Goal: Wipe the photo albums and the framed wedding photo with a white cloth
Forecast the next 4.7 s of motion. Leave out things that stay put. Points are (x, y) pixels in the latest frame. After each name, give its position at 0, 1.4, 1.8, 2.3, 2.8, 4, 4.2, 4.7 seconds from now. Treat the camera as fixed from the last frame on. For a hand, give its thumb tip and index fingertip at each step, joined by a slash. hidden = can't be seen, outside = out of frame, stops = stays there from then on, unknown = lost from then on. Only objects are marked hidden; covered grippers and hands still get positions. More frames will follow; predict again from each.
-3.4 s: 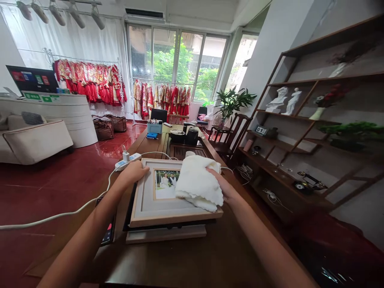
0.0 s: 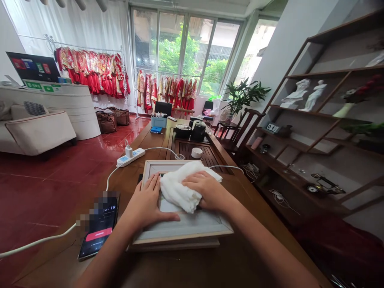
white cloth: (186, 185) (201, 197) (199, 178) (202, 171) (220, 218) (210, 195) (203, 173) (179, 168)
right hand: (192, 197)/(180, 189) (207, 211)/(195, 204) (203, 191)/(194, 184) (204, 183)/(196, 171) (227, 236)/(209, 216) (215, 207)/(205, 194) (205, 182)/(200, 174) (180, 180)/(176, 171)

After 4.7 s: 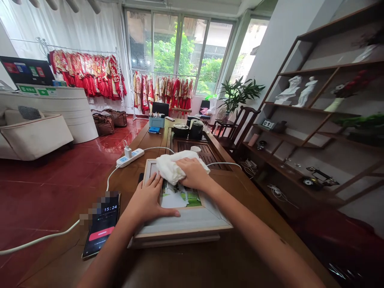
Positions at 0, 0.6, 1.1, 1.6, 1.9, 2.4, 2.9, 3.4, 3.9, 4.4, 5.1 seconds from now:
white cloth: (178, 166) (196, 165) (203, 199) (199, 172) (177, 173) (179, 169) (194, 182) (191, 168) (175, 171) (203, 173) (212, 192)
left hand: (178, 215)/(167, 176) (178, 215)/(166, 177) (182, 238)/(180, 211) (182, 232)/(184, 216) (179, 225)/(183, 218) (179, 224)/(182, 219) (181, 216)/(180, 212) (180, 215)/(188, 208) stops
right hand: (180, 177)/(175, 169) (198, 175)/(190, 168) (215, 216)/(197, 199) (201, 184)/(193, 171) (182, 187)/(172, 172) (187, 181)/(175, 173) (201, 194)/(188, 183) (195, 179)/(184, 169) (183, 183)/(171, 173) (209, 186)/(198, 177) (218, 204)/(204, 193)

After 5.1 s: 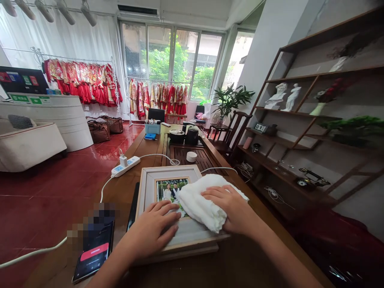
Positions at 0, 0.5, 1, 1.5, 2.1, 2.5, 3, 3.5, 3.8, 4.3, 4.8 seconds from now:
white cloth: (208, 201) (195, 171) (197, 172) (199, 173) (206, 197) (192, 171) (208, 207) (193, 171) (204, 199) (198, 181) (202, 196)
right hand: (214, 213)/(200, 202) (199, 181)/(190, 170) unknown

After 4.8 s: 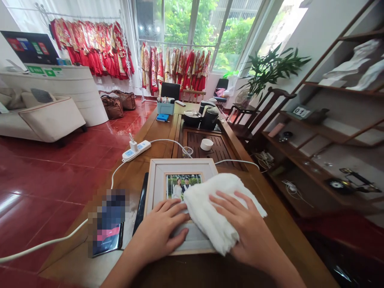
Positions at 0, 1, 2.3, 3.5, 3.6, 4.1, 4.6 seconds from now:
white cloth: (219, 209) (215, 193) (230, 228) (218, 196) (214, 182) (229, 229) (213, 177)
right hand: (227, 228)/(207, 202) (220, 216)/(207, 196) (235, 253)/(216, 229) (217, 213)/(206, 195) (211, 198)/(203, 182) (232, 251)/(210, 228) (211, 193)/(201, 177)

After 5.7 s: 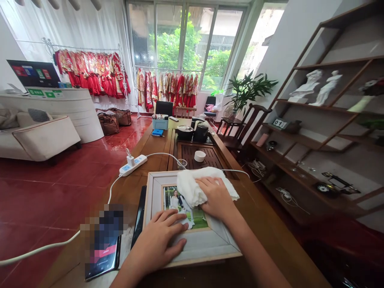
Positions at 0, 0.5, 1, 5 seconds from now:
white cloth: (203, 185) (204, 206) (172, 192) (325, 247)
white-framed wedding photo: (184, 210) (184, 210) (184, 210) (288, 251)
left hand: (185, 242)/(193, 230) (186, 242)/(190, 233) (185, 244)/(190, 232) (262, 252)/(256, 230)
right hand: (202, 198)/(194, 185) (212, 226)/(193, 206) (183, 212)/(166, 191) (345, 243)/(327, 237)

